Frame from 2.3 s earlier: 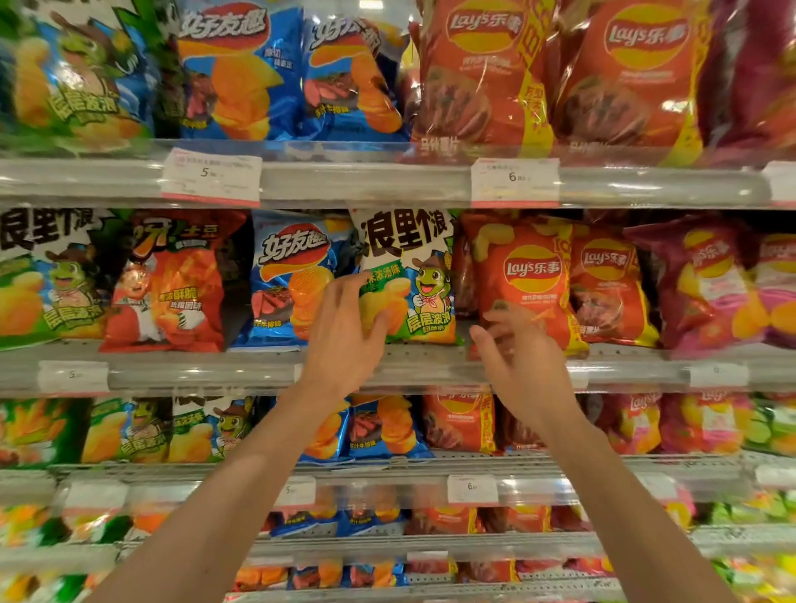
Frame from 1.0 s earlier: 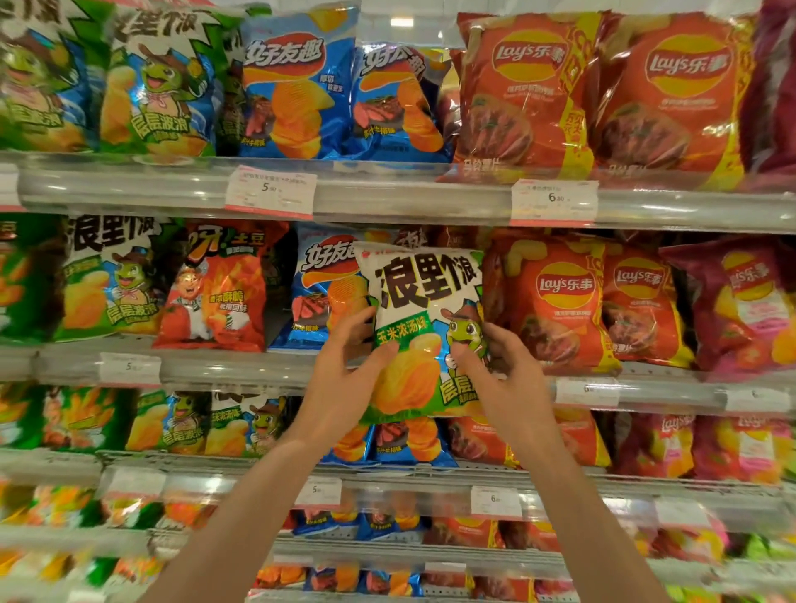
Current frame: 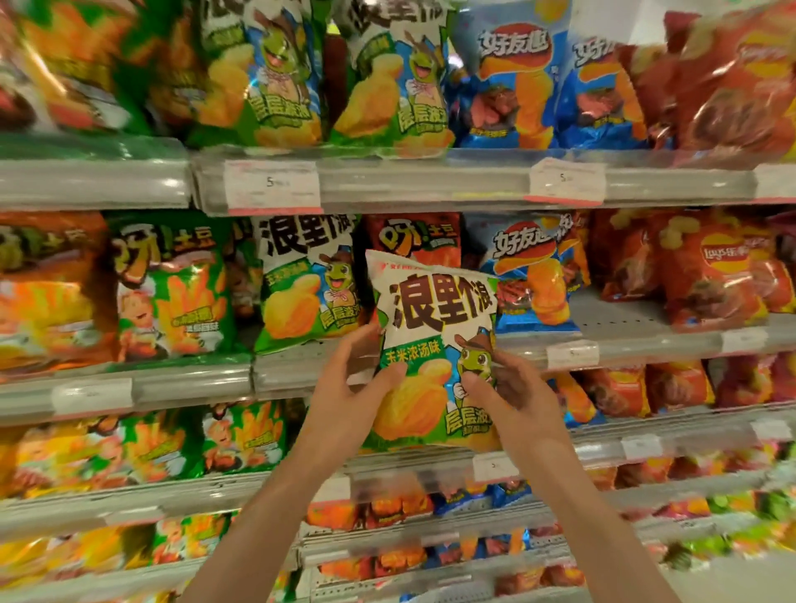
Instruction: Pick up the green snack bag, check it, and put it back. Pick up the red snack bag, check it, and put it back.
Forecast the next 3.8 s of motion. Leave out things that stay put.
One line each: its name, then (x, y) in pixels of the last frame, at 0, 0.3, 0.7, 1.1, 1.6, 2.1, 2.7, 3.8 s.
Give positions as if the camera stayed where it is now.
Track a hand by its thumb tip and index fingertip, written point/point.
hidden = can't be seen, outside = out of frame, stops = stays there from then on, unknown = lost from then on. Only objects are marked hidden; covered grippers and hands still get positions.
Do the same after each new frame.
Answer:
green and white corn snack bag: (433, 353) (386, 327) (352, 309) (337, 307) (375, 297) (431, 273) (434, 278) (436, 275)
red tomato snack bag: (414, 239) (414, 239) (414, 239) (434, 273) (512, 285) (586, 307) (569, 309) (526, 348)
left hand: (403, 363)/(385, 323) (364, 338)/(336, 296) (327, 317)/(298, 282) (314, 316)/(286, 282) (347, 298)/(321, 266) (403, 263)/(375, 237) (417, 286)/(396, 250) (507, 364)/(475, 324)
right hand: (467, 380)/(481, 355) (421, 351)/(441, 324) (442, 279)/(471, 266) (424, 272)/(454, 260) (530, 272)/(546, 255) (613, 314)/(625, 295) (597, 323)/(597, 306) (550, 376)/(546, 353)

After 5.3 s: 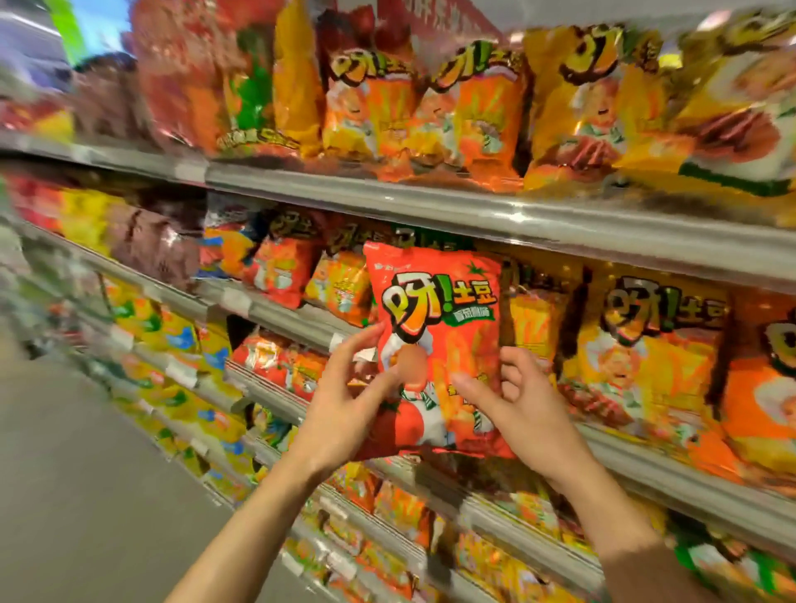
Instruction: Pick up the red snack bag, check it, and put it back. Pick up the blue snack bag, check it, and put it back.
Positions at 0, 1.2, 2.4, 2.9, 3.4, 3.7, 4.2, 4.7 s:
red tomato snack bag: (433, 352) (255, 271) (248, 241) (240, 241) (252, 245) stops
blue chip bag: (230, 239) (177, 223) (85, 216) (90, 229) (92, 232) (93, 236) (115, 283) (246, 467)
left hand: (398, 370)/(389, 327) (204, 247)/(203, 243) (112, 230)/(109, 228) (125, 244)/(127, 239) (126, 247)/(128, 241) (134, 253)/(140, 248) (200, 319)/(209, 310) (339, 481)/(351, 456)
right hand: (458, 382)/(479, 351) (213, 271)/(259, 274) (218, 225)/(262, 230) (212, 241)/(240, 217) (212, 262)/(231, 233) (170, 252)/(210, 242) (215, 326)/(240, 322) (371, 524)/(398, 512)

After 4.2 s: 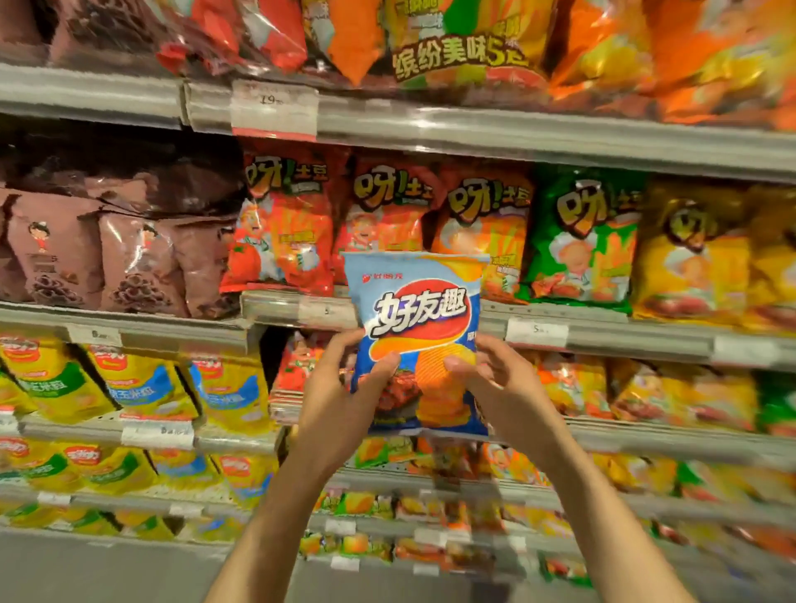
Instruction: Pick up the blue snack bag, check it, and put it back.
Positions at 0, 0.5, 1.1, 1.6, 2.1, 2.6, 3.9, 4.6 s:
blue chip bag: (418, 344) (718, 457) outside outside outside outside outside outside
left hand: (392, 354)/(379, 337) (751, 474)/(726, 445) outside outside outside outside outside outside
right hand: (443, 357)/(455, 340) outside/(791, 475) outside outside outside outside outside outside

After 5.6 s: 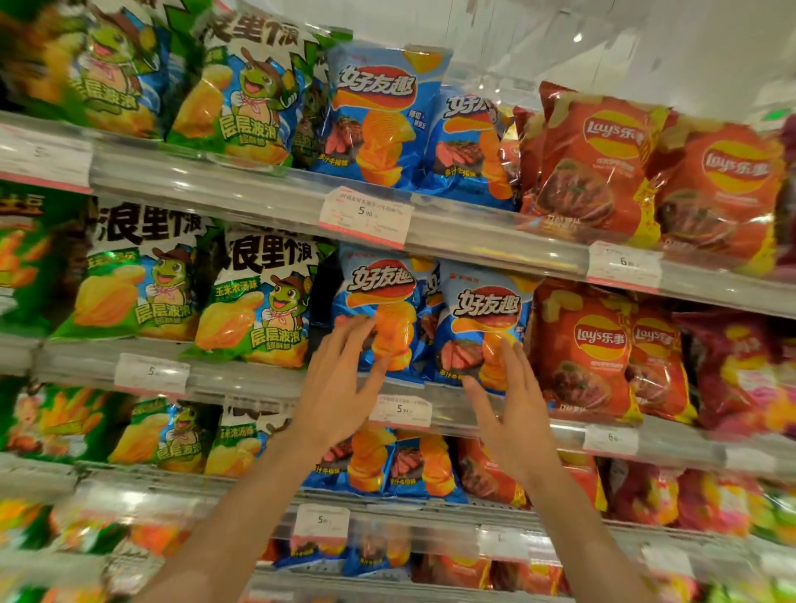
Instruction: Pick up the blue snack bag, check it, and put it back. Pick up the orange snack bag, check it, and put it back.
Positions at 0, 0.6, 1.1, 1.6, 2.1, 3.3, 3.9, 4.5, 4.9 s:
left hand: (384, 358)/(373, 319) (305, 560)/(301, 493) outside outside outside outside outside outside outside
right hand: (471, 380)/(500, 337) (473, 589)/(483, 541) outside/(285, 548) outside outside outside outside outside outside

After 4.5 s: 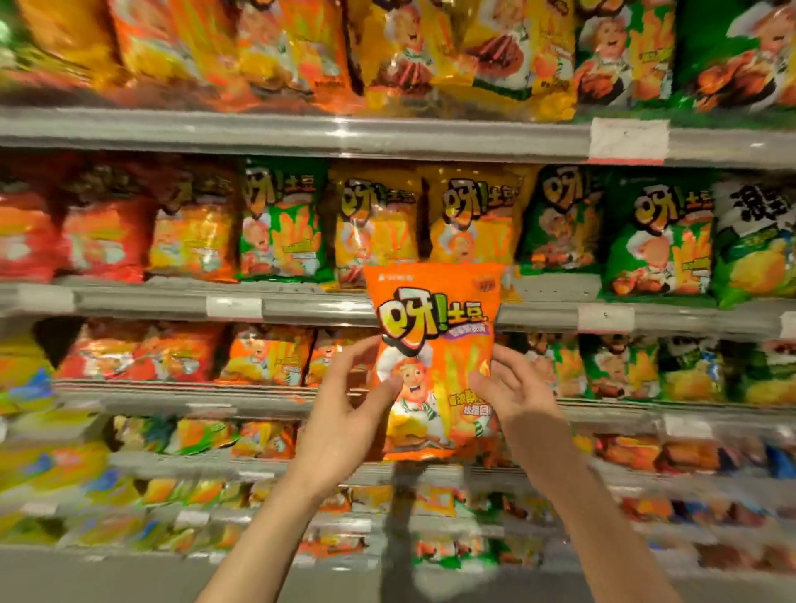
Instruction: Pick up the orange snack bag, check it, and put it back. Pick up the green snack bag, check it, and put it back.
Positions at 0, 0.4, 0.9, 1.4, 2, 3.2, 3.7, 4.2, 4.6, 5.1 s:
orange potato stick bag: (434, 361) (325, 317) (255, 282) (186, 244) (161, 245) (292, 238) (285, 230) stops
green potato stick bag: (284, 221) (284, 221) (284, 221) (284, 221) (267, 220) (342, 297) (276, 354) (482, 417) (645, 406) (600, 259)
left hand: (399, 377)/(388, 340) (269, 330)/(258, 300) (186, 271)/(179, 238) (129, 237)/(115, 208) (87, 228)/(85, 203) (240, 240)/(226, 205) (237, 357)/(259, 326) (452, 419)/(445, 375) (617, 403)/(591, 361) (604, 270)/(559, 239)
right hand: (469, 378)/(476, 349) (336, 330)/(356, 301) (270, 295)/(274, 269) (260, 226)/(312, 212) (251, 191)/(306, 203) (330, 292)/(384, 300) (279, 356)/(312, 360) (503, 430)/(515, 429) (681, 414)/(678, 444) (621, 262)/(621, 262)

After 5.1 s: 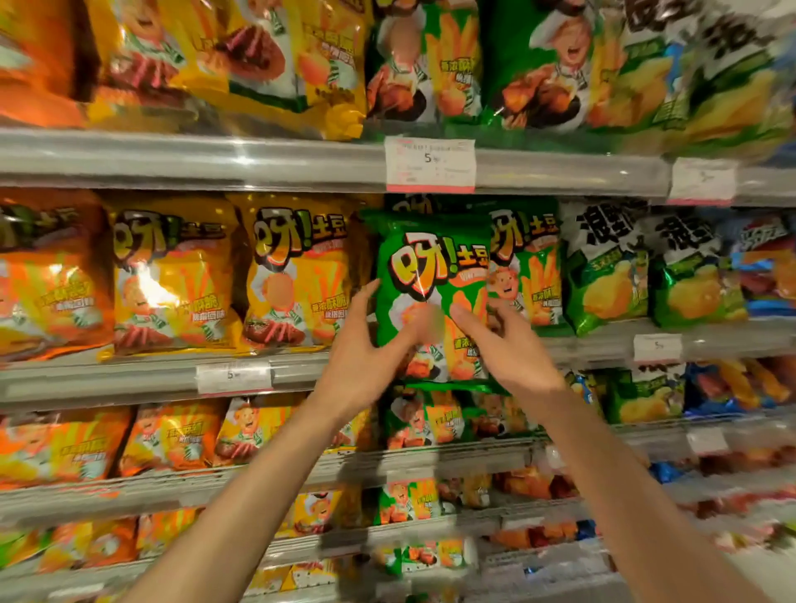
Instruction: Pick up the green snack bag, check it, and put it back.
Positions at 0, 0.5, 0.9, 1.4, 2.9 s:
green potato stick bag: (432, 300) (421, 265) (435, 269) stops
left hand: (425, 317)/(386, 277) (409, 269)/(387, 236) (431, 278)/(415, 255) (444, 267)/(410, 230) (449, 262)/(423, 225)
right hand: (452, 303)/(458, 300) (510, 257)/(523, 239) (490, 284)/(538, 242) (499, 272)/(540, 230) (501, 266)/(527, 225)

